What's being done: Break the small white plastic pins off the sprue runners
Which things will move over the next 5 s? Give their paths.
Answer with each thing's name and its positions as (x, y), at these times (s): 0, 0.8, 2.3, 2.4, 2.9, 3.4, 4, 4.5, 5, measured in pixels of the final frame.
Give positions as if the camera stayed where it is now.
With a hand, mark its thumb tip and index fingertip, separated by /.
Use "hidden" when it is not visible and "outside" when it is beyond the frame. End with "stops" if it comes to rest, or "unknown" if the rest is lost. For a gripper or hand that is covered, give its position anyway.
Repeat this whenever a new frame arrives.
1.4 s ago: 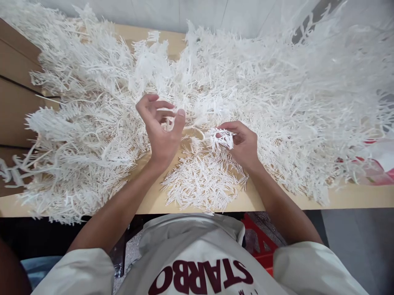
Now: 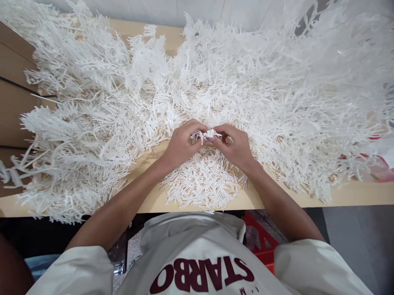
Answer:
white plastic sprue runner with pins: (208, 134) (210, 139) (209, 136) (209, 135) (205, 134) (206, 132) (209, 138) (192, 121) (209, 136)
left hand: (208, 137)/(209, 134) (203, 139)/(209, 137) (206, 138)/(208, 134) (206, 138)/(207, 134) (202, 130)/(200, 133) (199, 135)/(205, 131) (202, 139)/(207, 136) (192, 121)/(192, 120) (203, 136)/(207, 133)
right hand: (210, 138)/(212, 133) (217, 142)/(221, 148) (212, 137)/(214, 140) (213, 138)/(216, 143) (211, 152)/(216, 160) (208, 139)/(210, 133) (214, 140)/(218, 148) (206, 163)/(207, 168) (209, 139)/(214, 143)

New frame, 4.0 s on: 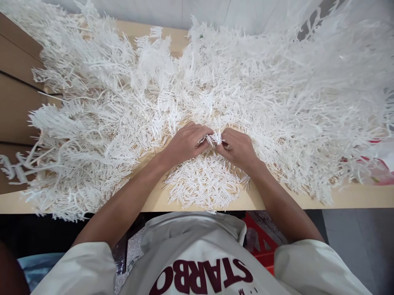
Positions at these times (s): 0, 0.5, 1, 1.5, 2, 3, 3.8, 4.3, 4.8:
white plastic sprue runner with pins: (212, 138) (197, 121) (213, 137) (198, 124) (211, 137) (203, 129) (209, 139) (210, 143) (196, 117)
left hand: (206, 139)/(211, 137) (196, 121)/(196, 121) (206, 137)/(210, 133) (194, 125)/(199, 126) (206, 136)/(210, 133) (199, 125)/(200, 128) (202, 132)/(207, 133) (205, 134)/(209, 138) (190, 116)/(186, 125)
right hand: (217, 141)/(222, 148) (210, 163)/(211, 168) (213, 139)/(218, 143) (203, 167)/(213, 174) (214, 137)/(219, 146) (211, 156)/(210, 159) (212, 145)/(216, 150) (218, 155)/(227, 158) (219, 172)/(218, 177)

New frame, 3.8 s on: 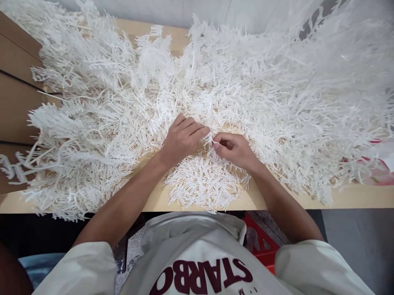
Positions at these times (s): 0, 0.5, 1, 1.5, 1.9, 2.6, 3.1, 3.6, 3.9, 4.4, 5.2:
white plastic sprue runner with pins: (209, 138) (211, 143) (196, 117) (215, 136) (209, 142) (214, 136) (214, 139) (219, 144) (219, 144) (210, 134) (188, 115)
left hand: (202, 131)/(207, 133) (205, 134)/(210, 138) (191, 116)/(187, 125) (207, 135)/(210, 132) (203, 131)/(206, 132) (205, 137)/(212, 134) (204, 137)/(211, 136) (210, 135)/(213, 137) (203, 127)/(206, 129) (204, 131)/(208, 129) (182, 103)/(182, 108)
right hand: (212, 145)/(217, 150) (219, 155)/(227, 158) (220, 172)/(219, 177) (214, 139)/(214, 144) (208, 155)/(217, 160) (216, 137)/(216, 150) (212, 143)/(216, 152) (219, 153)/(227, 159) (222, 162)/(234, 166) (215, 138)/(213, 146) (203, 161)/(202, 164)

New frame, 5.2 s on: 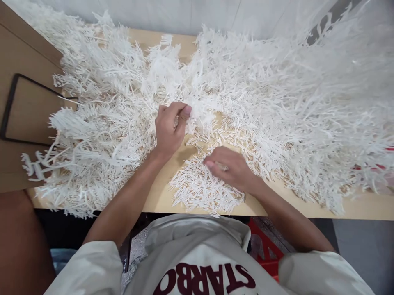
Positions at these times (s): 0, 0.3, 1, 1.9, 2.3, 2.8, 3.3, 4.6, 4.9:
white plastic sprue runner with pins: (193, 120) (211, 132) (219, 143) (228, 148) (214, 128) (220, 137) (220, 149) (219, 139) (218, 140)
left hand: (188, 109)/(188, 113) (210, 124)/(210, 125) (217, 139)/(216, 144) (211, 137)/(218, 144) (207, 123)/(206, 128) (220, 139)/(217, 141) (226, 144)/(218, 149) (220, 139)/(216, 140) (220, 139)/(215, 142)
right hand: (208, 165)/(206, 168) (227, 136)/(229, 127) (217, 147)/(223, 154) (231, 162)/(246, 168) (232, 138)/(231, 132) (217, 143)/(220, 146) (221, 152)/(229, 161) (216, 145)/(215, 147) (214, 147)/(213, 149)

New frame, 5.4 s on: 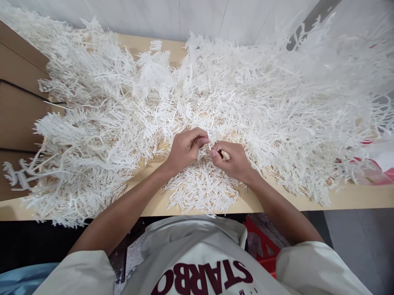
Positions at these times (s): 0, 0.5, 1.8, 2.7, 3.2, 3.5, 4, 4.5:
white plastic sprue runner with pins: (209, 139) (195, 127) (206, 135) (213, 139) (206, 143) stops
left hand: (209, 139)/(208, 144) (182, 111)/(182, 117) (212, 141)/(205, 137) (211, 146)/(210, 141) (206, 143)/(206, 139) (210, 146)/(208, 142) (208, 143)/(206, 141) (206, 143)/(202, 143)
right hand: (211, 151)/(218, 160) (212, 147)/(210, 149) (216, 137)/(214, 135) (212, 142)/(211, 144) (210, 147)/(214, 154) (215, 140)/(215, 146) (211, 143)/(213, 148) (208, 145)/(210, 151)

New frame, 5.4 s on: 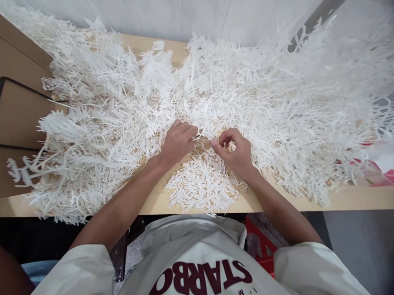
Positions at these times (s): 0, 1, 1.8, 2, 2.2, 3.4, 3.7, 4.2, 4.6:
white plastic sprue runner with pins: (200, 135) (210, 150) (209, 138) (210, 141) (211, 144) (211, 149) (200, 136) (208, 142) (196, 126)
left hand: (197, 133)/(198, 137) (202, 142)/(201, 147) (196, 137)/(199, 143) (197, 139)/(199, 146) (196, 141)/(200, 146) (198, 143)/(201, 149) (194, 133)/(195, 140) (200, 139)/(199, 145) (191, 128)/(192, 135)
right hand: (211, 144)/(216, 141) (213, 151)/(216, 155) (216, 138)/(214, 138) (205, 147)/(211, 146) (206, 148)/(215, 151) (205, 154)/(215, 158) (202, 170)/(216, 175) (206, 147)/(214, 154) (204, 171)/(215, 178)

